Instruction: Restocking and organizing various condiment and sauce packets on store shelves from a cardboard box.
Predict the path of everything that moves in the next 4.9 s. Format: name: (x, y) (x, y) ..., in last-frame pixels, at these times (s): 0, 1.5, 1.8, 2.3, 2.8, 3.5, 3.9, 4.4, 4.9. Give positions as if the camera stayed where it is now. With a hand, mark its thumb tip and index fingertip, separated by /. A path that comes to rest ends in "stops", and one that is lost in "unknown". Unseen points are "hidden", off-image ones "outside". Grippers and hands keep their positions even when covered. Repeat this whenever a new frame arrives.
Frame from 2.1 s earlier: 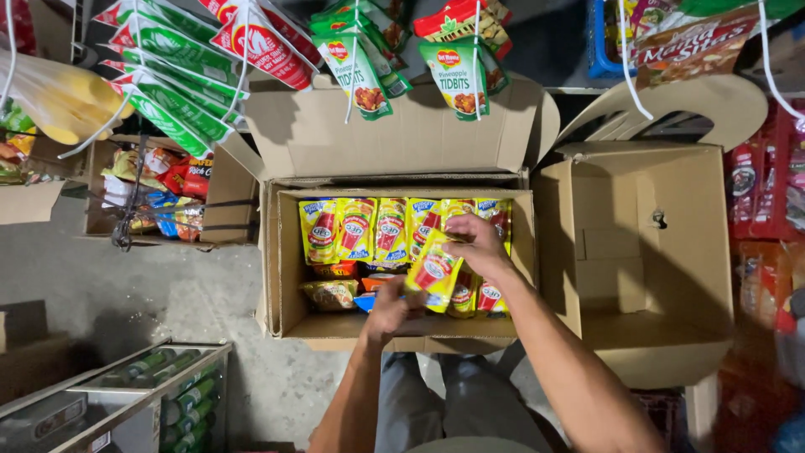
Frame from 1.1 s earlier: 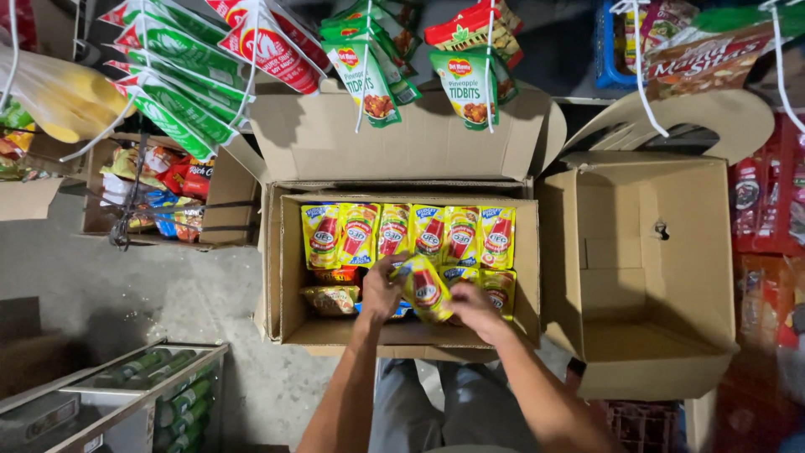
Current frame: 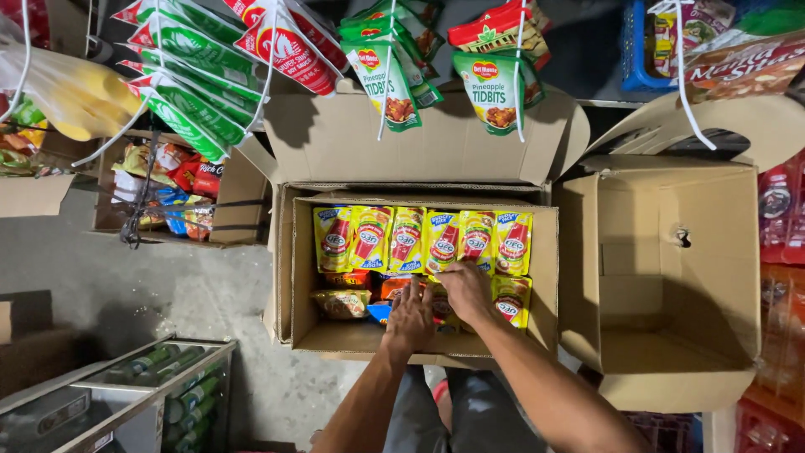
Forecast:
green Silver Swan vinegar pouch: (184, 126) (184, 126) (184, 126) (184, 126) (184, 126) (184, 126) (184, 126) (184, 126) (167, 130)
left hand: (430, 311)/(427, 283) (455, 246)/(424, 210) (528, 286)/(514, 214) (547, 271)/(542, 191) (643, 327)/(662, 250) (657, 379)/(655, 273) (383, 247)/(373, 193) (126, 176)/(119, 155) (138, 140)/(134, 108)
right hand: (449, 280)/(437, 274) (590, 322)/(539, 228) (473, 294)/(496, 231) (790, 325)/(633, 253) outside/(680, 272) (621, 294)/(583, 219) (546, 296)/(460, 246) (146, 169)/(152, 163) (145, 122)/(152, 101)

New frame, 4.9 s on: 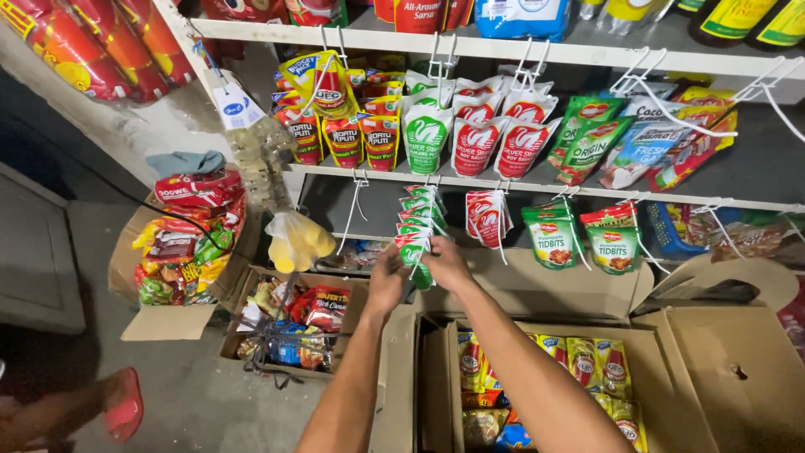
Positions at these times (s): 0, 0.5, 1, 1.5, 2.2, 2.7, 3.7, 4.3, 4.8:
green Silver Swan vinegar pouch: (416, 262) (408, 302) (473, 334) (592, 373) (568, 411) (560, 432) (552, 434) stops
left hand: (407, 266)/(401, 247) (398, 301)/(399, 299) (460, 324)/(466, 321) (582, 387)/(574, 353) (560, 380)/(553, 369) (557, 407)/(556, 392) (683, 381)/(644, 339) (512, 319)/(482, 287) (407, 262)/(389, 238)
right hand: (419, 254)/(420, 243) (413, 294)/(411, 293) (491, 374)/(475, 350) (621, 366)/(606, 357) (578, 440)/(566, 434) outside/(569, 452) (602, 354)/(568, 361) (569, 304)/(523, 311) (434, 259)/(438, 245)

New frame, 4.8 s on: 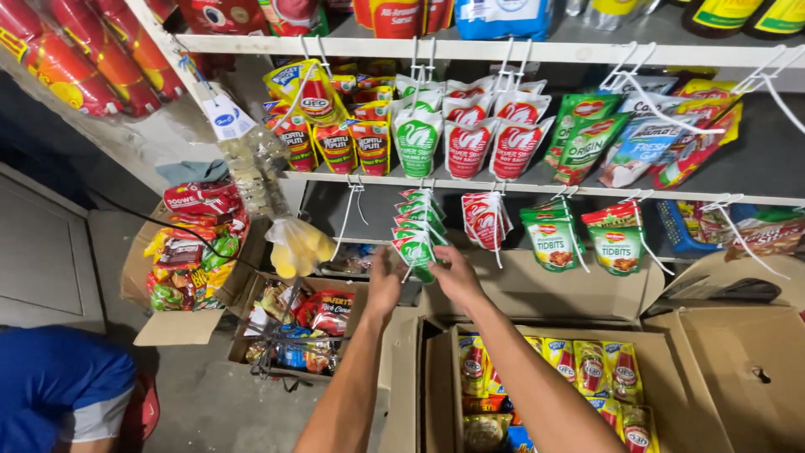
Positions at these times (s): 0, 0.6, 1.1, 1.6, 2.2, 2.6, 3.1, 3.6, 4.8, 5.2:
green Silver Swan vinegar pouch: (416, 257) (402, 298) (389, 337) (500, 344) (552, 391) (543, 405) (526, 429) (525, 440) (524, 431) (523, 425)
left hand: (402, 268)/(385, 245) (389, 288)/(395, 283) (373, 326)/(383, 324) (514, 344)/(492, 312) (557, 388)/(549, 370) (537, 408)/(527, 377) (514, 433)/(510, 415) (518, 444)/(501, 432) (504, 452)/(491, 414) (498, 442)/(491, 419)
right hand: (429, 264)/(434, 251) (404, 297)/(406, 289) (390, 355)/(387, 324) (516, 367)/(501, 344) (573, 414)/(564, 392) (563, 414)/(557, 396) (531, 402)/(528, 391) (529, 419)/(525, 407) (533, 418)/(531, 405) (538, 418)/(529, 396)

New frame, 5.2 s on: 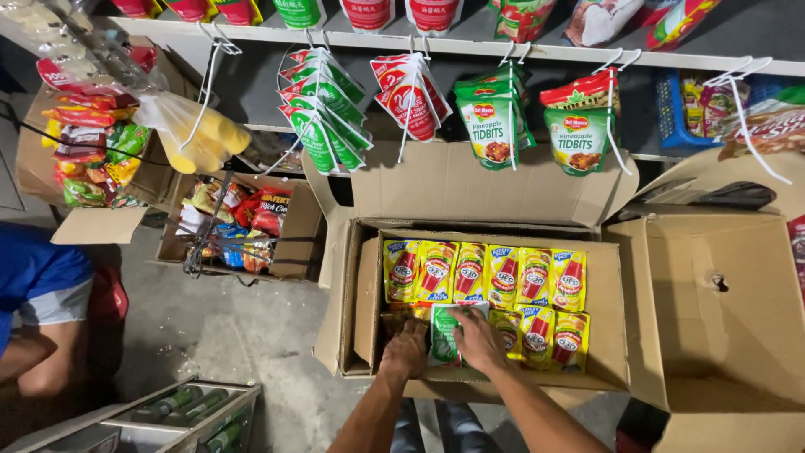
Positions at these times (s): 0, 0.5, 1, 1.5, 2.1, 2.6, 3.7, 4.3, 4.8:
green Silver Swan vinegar pouch: (314, 141) (314, 141) (314, 141) (314, 141) (306, 141) (300, 138) (323, 277) (431, 312) (421, 337)
left hand: (420, 347)/(418, 325) (437, 310)/(433, 303) (402, 263)/(397, 265) (289, 184)/(278, 165) (282, 170)/(280, 131) (284, 170)/(275, 132) (300, 271)/(322, 265) (422, 300)/(429, 296) (412, 325)/(413, 318)
right hand: (455, 331)/(450, 309) (458, 304)/(461, 285) (448, 268)/(452, 251) (341, 207)/(350, 182) (304, 164)/(320, 138) (296, 154)/(310, 142) (317, 298)/(329, 267) (428, 339)/(429, 309) (427, 348)/(428, 337)

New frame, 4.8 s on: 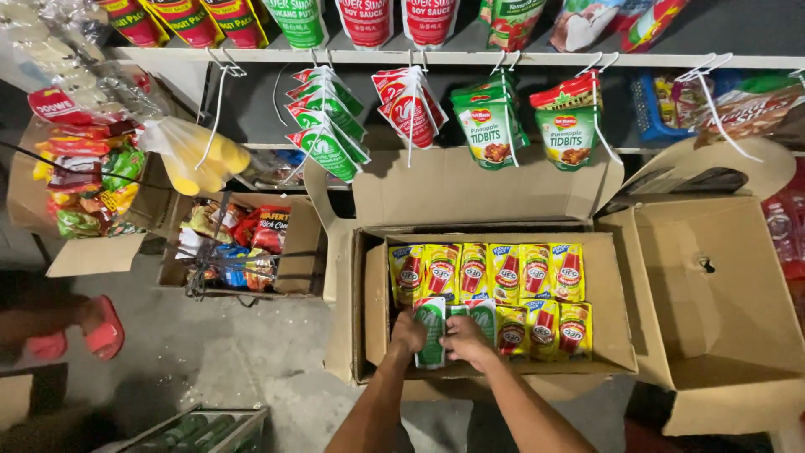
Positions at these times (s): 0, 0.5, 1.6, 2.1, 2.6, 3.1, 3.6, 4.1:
green Silver Swan vinegar pouch: (327, 152) (327, 152) (327, 152) (327, 152) (327, 152) (329, 157) (330, 167) (292, 224)
left hand: (420, 322)/(421, 315) (425, 336)/(417, 334) (416, 332)/(410, 326) (435, 298)/(425, 303) (313, 216)/(315, 221) (319, 180)/(293, 144) (303, 169)/(308, 159) (254, 228)/(276, 227)
right hand: (438, 341)/(438, 332) (444, 335)/(447, 334) (453, 328)/(469, 315) (452, 288)/(461, 289) (400, 232)/(410, 222) (329, 187)/(345, 152) (321, 178)/(336, 149) (284, 232)/(290, 221)

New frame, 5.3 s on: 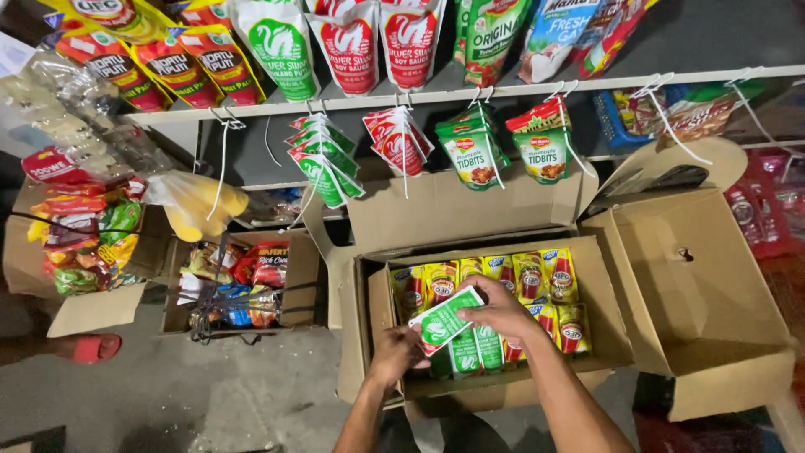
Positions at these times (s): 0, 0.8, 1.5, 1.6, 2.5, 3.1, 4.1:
green Silver Swan vinegar pouch: (447, 320) (412, 346) (411, 350) (410, 347) (417, 355) stops
left hand: (418, 326)/(421, 341) (432, 385)/(431, 372) (433, 371)/(421, 339) (435, 365)/(423, 339) (516, 301)/(499, 295) (458, 270)/(460, 264) (404, 286)/(386, 251)
right hand: (458, 316)/(458, 296) (419, 346)/(410, 321) (459, 330)/(452, 321) (465, 328)/(460, 318) (481, 299)/(471, 298) (526, 321)/(504, 267) (522, 263)/(480, 252)

